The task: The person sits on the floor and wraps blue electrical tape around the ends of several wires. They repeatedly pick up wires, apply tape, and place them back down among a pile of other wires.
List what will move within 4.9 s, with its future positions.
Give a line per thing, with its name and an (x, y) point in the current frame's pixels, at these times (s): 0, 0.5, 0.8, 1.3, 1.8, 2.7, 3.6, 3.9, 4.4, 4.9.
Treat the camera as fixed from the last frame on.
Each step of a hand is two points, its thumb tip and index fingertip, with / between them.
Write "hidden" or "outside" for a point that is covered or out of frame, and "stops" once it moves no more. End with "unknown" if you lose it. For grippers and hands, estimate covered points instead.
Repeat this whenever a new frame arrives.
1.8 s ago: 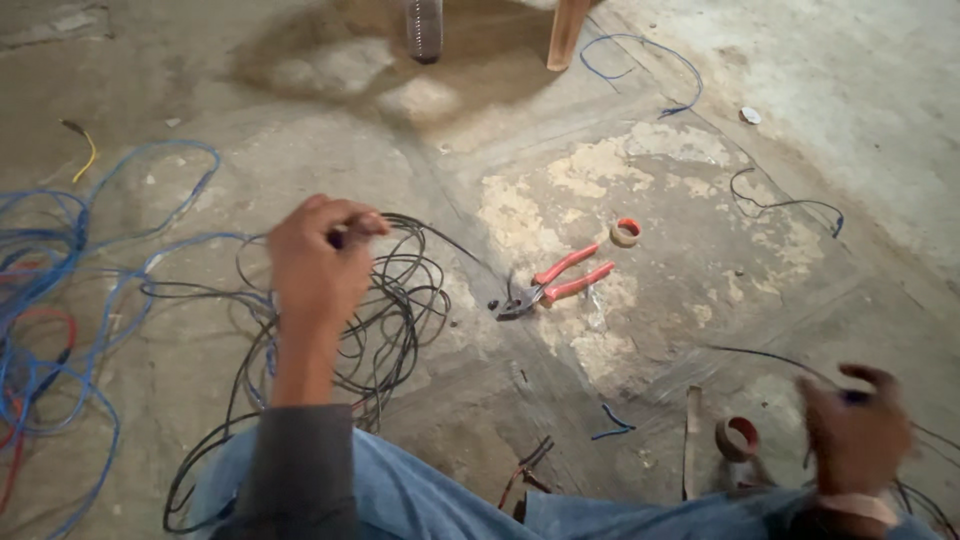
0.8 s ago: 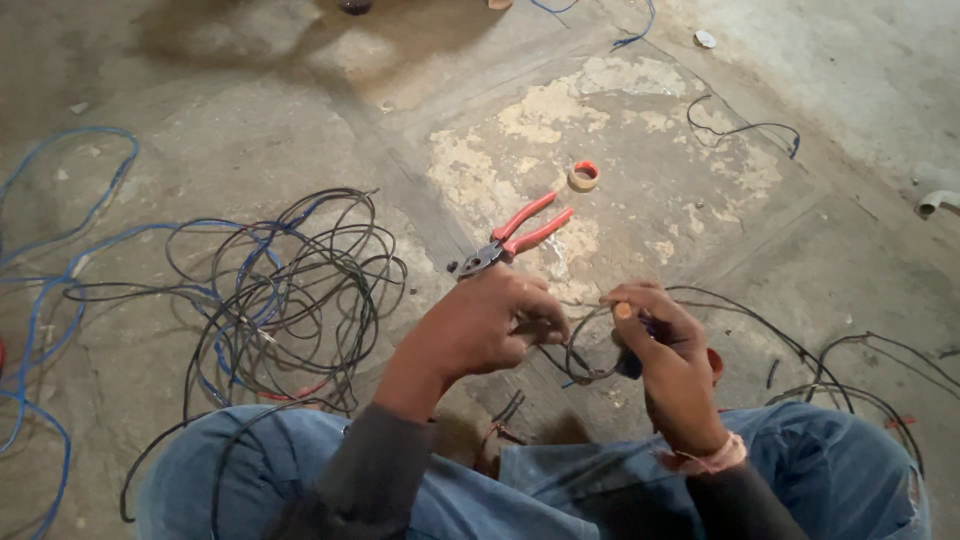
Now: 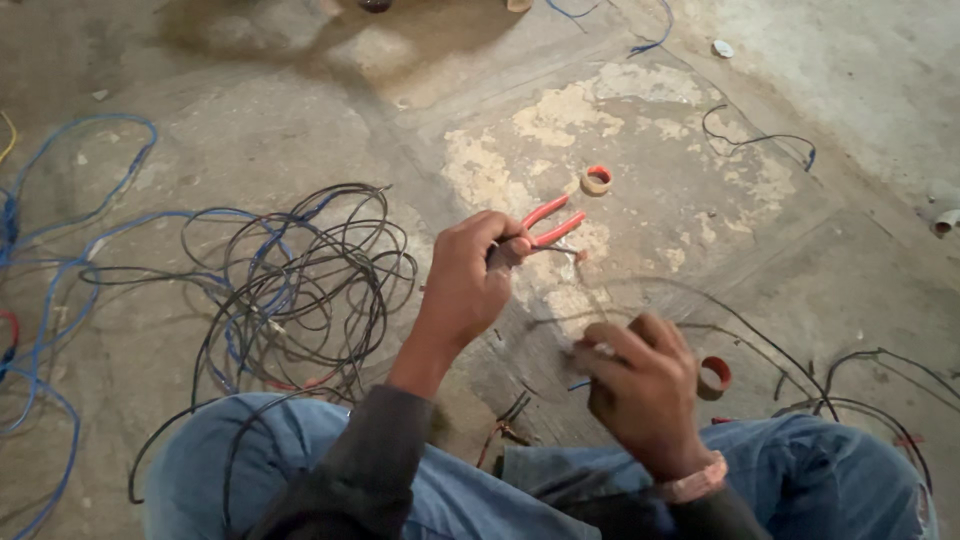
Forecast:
blue electrical tape roll: (623, 369) (606, 374) (615, 371) (705, 358) (793, 346) (591, 320) (569, 339) (656, 286) (714, 283) (726, 293)
spliced black wire: (578, 258) (588, 263) (563, 241) (564, 282) (596, 297) (621, 262) (599, 289) (579, 309) (585, 292) (603, 325)
left hand: (517, 241)/(522, 241) (536, 238)/(532, 241) (510, 220)/(512, 221) (497, 273)/(494, 268) (549, 288)/(541, 288) (577, 310)/(579, 294) (559, 299)/(554, 286) (548, 289)/(540, 290) (544, 288)/(537, 285) (572, 325)/(570, 319)
right hand: (591, 361)/(568, 343) (563, 373)/(588, 284) (612, 318)/(597, 328) (807, 273)/(797, 292) (783, 315)/(802, 292) (581, 346)/(592, 337) (572, 370)/(567, 363) (670, 311)/(653, 300) (758, 289)/(724, 296) (755, 312)/(738, 308)

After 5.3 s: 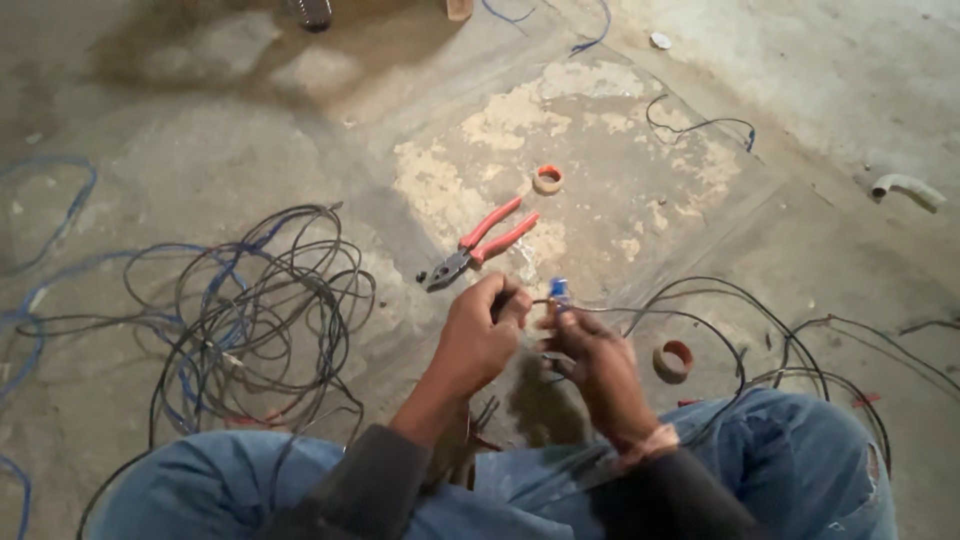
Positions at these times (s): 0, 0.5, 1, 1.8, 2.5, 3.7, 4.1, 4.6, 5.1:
blue electrical tape roll: (561, 309) (542, 312) (595, 286) (565, 316) (562, 289) (553, 311) (571, 336) (555, 352) (553, 348)
spliced black wire: (549, 301) (560, 298) (577, 323) (555, 292) (554, 331) (544, 293) (545, 299) (552, 323) (540, 314)
left hand: (524, 293)/(518, 302) (522, 296)/(528, 286) (533, 333)/(556, 306) (532, 300)/(522, 295) (531, 334)/(519, 328) (525, 305)/(511, 306) (528, 298)/(513, 310) (542, 330)/(532, 322) (517, 310)/(505, 310)
right hand: (570, 320)/(549, 319) (543, 335)/(531, 331) (594, 340)/(593, 280) (549, 352)/(582, 352) (557, 351)/(567, 280) (527, 343)/(594, 270) (607, 317)/(594, 343) (544, 367)/(545, 355) (555, 347)/(564, 356)

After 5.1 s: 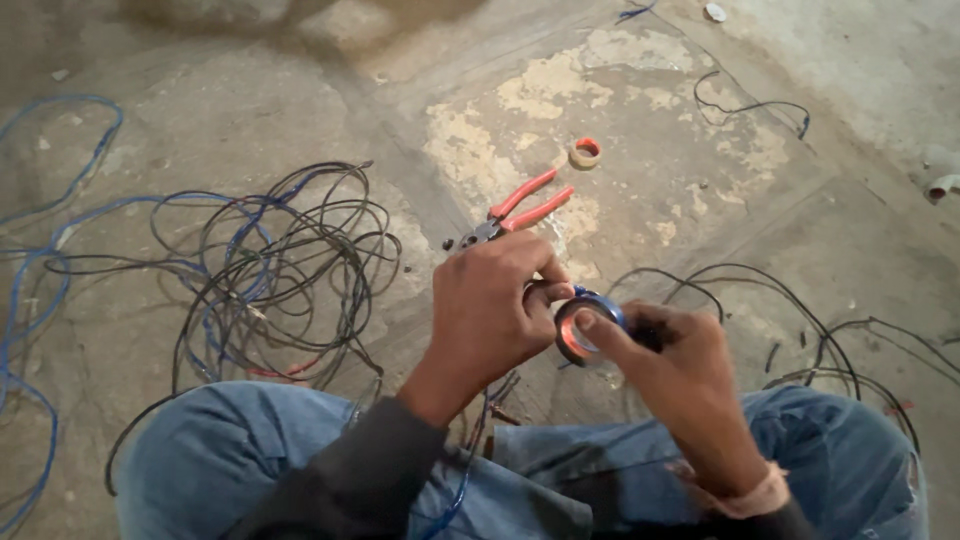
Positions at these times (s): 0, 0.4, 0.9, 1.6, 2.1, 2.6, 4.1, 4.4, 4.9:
blue electrical tape roll: (590, 328) (582, 322) (589, 326) (594, 322) (579, 334) (626, 331) (568, 268) (569, 354) (575, 280)
spliced black wire: (585, 291) (585, 295) (582, 300) (578, 295) (569, 302) (583, 313) (592, 295) (579, 323) (609, 301)
left hand: (561, 285)/(549, 284) (562, 309)/(557, 297) (557, 311)/(552, 310) (550, 296)/(555, 294) (562, 312)/(555, 298) (601, 384)/(597, 325) (594, 263)/(589, 302) (575, 305)/(560, 319) (592, 283)/(606, 298)
right hand: (593, 327)/(600, 337) (575, 346)/(584, 312) (598, 324)/(619, 319) (575, 345)/(581, 321) (605, 313)/(588, 302) (617, 305)/(609, 312) (602, 293)/(601, 319) (595, 310)/(601, 329) (626, 290)/(625, 318)

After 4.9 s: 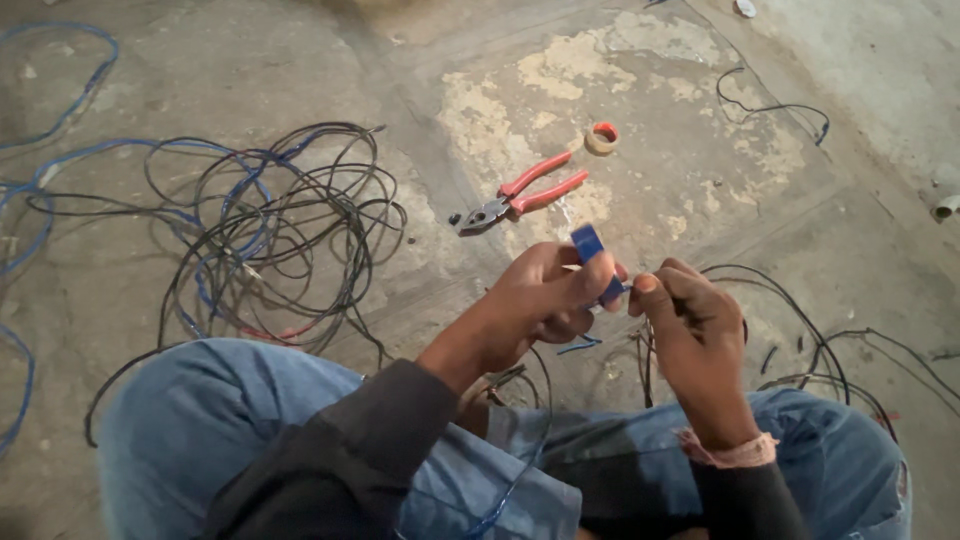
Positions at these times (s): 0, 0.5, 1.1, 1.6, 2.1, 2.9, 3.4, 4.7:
blue electrical tape roll: (594, 261) (591, 352) (567, 257) (575, 332) (621, 323) (561, 259) (603, 315) (581, 262)
spliced black wire: (622, 287) (593, 314) (600, 299) (591, 309) (596, 306) (603, 300) (613, 293) (610, 293)
left hand: (614, 265)/(623, 283) (583, 297)/(577, 303) (598, 254)/(585, 286) (596, 289)/(562, 270) (639, 364)/(617, 337) (607, 263)/(547, 265) (598, 257)/(592, 284) (607, 274)/(591, 306)
right hand: (643, 276)/(638, 305) (620, 300)/(618, 300) (615, 306)/(616, 296) (608, 308)/(612, 301) (622, 334)/(610, 298) (617, 296)/(614, 294) (629, 298)/(623, 288) (627, 295)/(633, 293)

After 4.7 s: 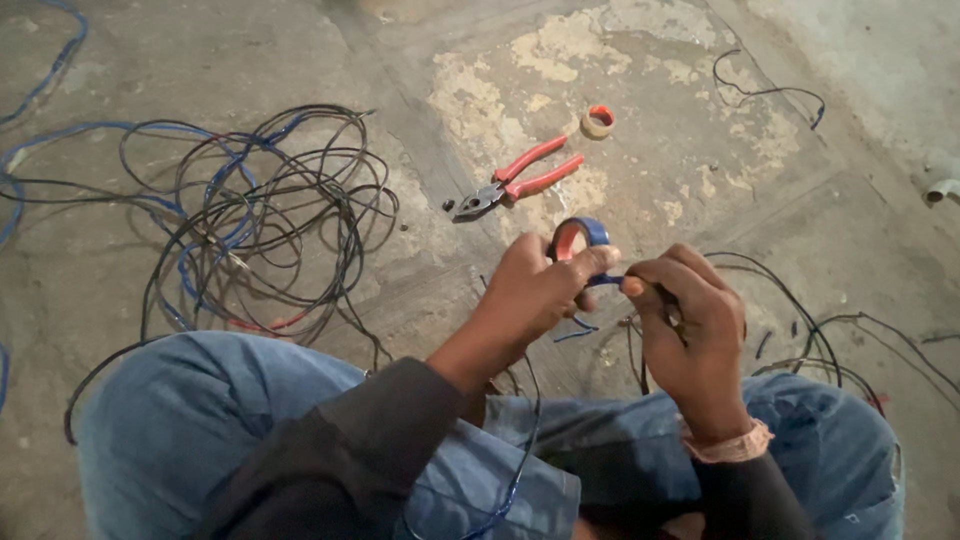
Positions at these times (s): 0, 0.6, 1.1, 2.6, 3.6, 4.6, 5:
blue electrical tape roll: (581, 247) (623, 260) (611, 330) (600, 266) (615, 275) (616, 300) (610, 289)
spliced black wire: (610, 279) (650, 280) (621, 289) (638, 260) (629, 242) (606, 272) (613, 260)
left hand: (607, 260)/(590, 293) (583, 226)/(628, 307) (619, 262)/(601, 298) (599, 265)/(592, 304) (603, 244)/(605, 244) (578, 273)/(576, 266) (590, 263)/(577, 266)
right hand: (628, 281)/(634, 279) (650, 280)/(639, 279) (638, 285)/(640, 277) (609, 290)/(620, 290) (614, 283)/(671, 262) (602, 303)/(624, 283) (610, 277)/(625, 267)

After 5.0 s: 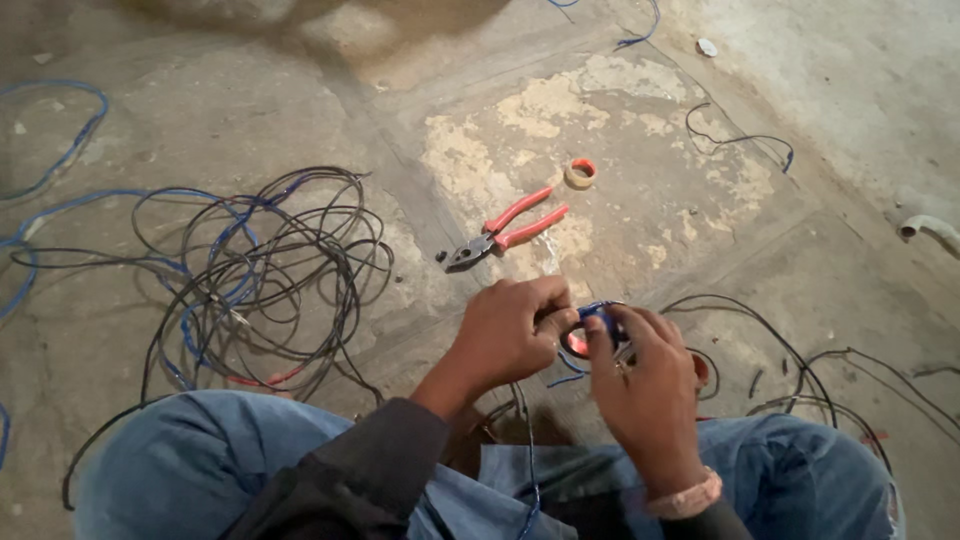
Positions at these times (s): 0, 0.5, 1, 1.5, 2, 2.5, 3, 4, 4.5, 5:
blue electrical tape roll: (591, 336) (611, 312) (584, 343) (576, 342) (577, 354) (592, 360) (595, 350) stops
spliced black wire: (593, 307) (604, 346) (593, 315) (555, 311) (578, 320) (589, 329) (591, 316) (580, 339) stops
left hand: (571, 311)/(560, 314) (559, 353)/(567, 343) (568, 312)/(564, 311) (536, 306)/(530, 303) (557, 320)/(546, 314) (571, 331)/(566, 326) (575, 320)/(568, 318) (602, 351)/(584, 327) (584, 351)/(581, 328) (586, 358)/(588, 334)
right hand: (589, 325)/(605, 314) (632, 326)/(612, 314) (584, 338)/(620, 313) (591, 339)/(576, 336) (572, 354)/(583, 342) (599, 348)/(619, 348) (599, 341)/(598, 354) (594, 375)/(593, 355) (900, 113)/(927, 84) (912, 25)/(923, 12)

